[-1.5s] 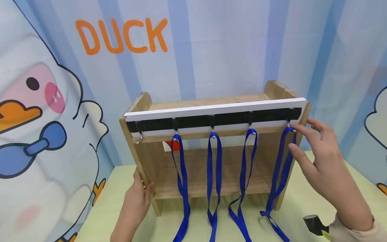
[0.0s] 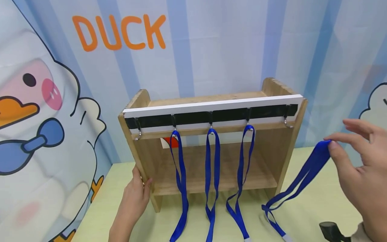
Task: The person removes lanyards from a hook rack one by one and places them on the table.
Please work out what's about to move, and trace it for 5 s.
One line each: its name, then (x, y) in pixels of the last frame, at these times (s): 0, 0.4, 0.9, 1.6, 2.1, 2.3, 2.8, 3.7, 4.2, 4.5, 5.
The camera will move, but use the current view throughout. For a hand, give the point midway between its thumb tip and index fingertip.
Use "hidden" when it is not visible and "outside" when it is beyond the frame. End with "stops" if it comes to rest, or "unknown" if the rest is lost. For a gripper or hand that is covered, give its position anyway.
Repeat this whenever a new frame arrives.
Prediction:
blue lanyard: (296, 186) (307, 192) (303, 204) (305, 228) (297, 232) (295, 233) (289, 231) (282, 230) stops
right hand: (320, 138) (334, 147) (325, 160) (330, 188) (299, 195) (295, 197) (281, 198) (265, 197) (260, 199) stops

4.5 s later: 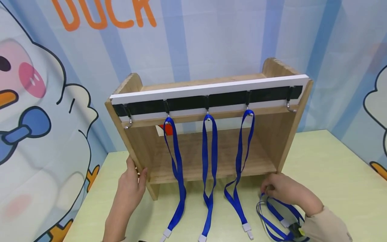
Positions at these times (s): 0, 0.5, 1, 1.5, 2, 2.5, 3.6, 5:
blue lanyard: (239, 171) (239, 171) (239, 171) (239, 171) (239, 171) (239, 171) (239, 172) (255, 198)
right hand: (258, 188) (259, 189) (259, 189) (252, 185) (245, 170) (250, 148) (247, 123) (269, 165)

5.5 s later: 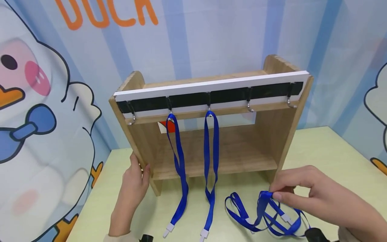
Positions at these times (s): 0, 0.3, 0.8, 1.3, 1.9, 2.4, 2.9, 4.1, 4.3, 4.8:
blue lanyard: (249, 215) (246, 216) (241, 211) (238, 211) (238, 213) (239, 216) (238, 218) (235, 219) stops
right hand: (266, 189) (258, 188) (238, 177) (227, 176) (229, 180) (230, 182) (229, 186) (215, 148) (215, 136) (211, 122)

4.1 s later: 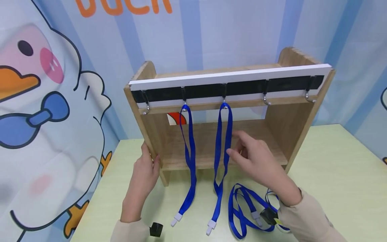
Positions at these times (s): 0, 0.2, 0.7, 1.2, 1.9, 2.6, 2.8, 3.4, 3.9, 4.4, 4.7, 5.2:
blue lanyard: (221, 167) (221, 167) (221, 167) (223, 169) (217, 182) (215, 215) (210, 215) (210, 215) (211, 215) (211, 216) stops
right hand: (226, 142) (227, 130) (225, 116) (223, 109) (216, 137) (211, 190) (206, 190) (209, 182) (205, 182) (203, 185) (204, 186) (204, 174)

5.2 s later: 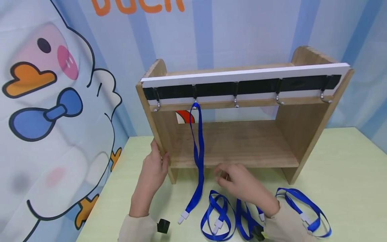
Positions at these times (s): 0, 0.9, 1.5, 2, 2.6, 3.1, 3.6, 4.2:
blue lanyard: (199, 163) (199, 163) (199, 164) (197, 166) (184, 182) (168, 197) (184, 210) (188, 207)
right hand: (212, 173) (200, 126) (197, 111) (194, 113) (166, 142) (156, 171) (173, 173) (184, 172)

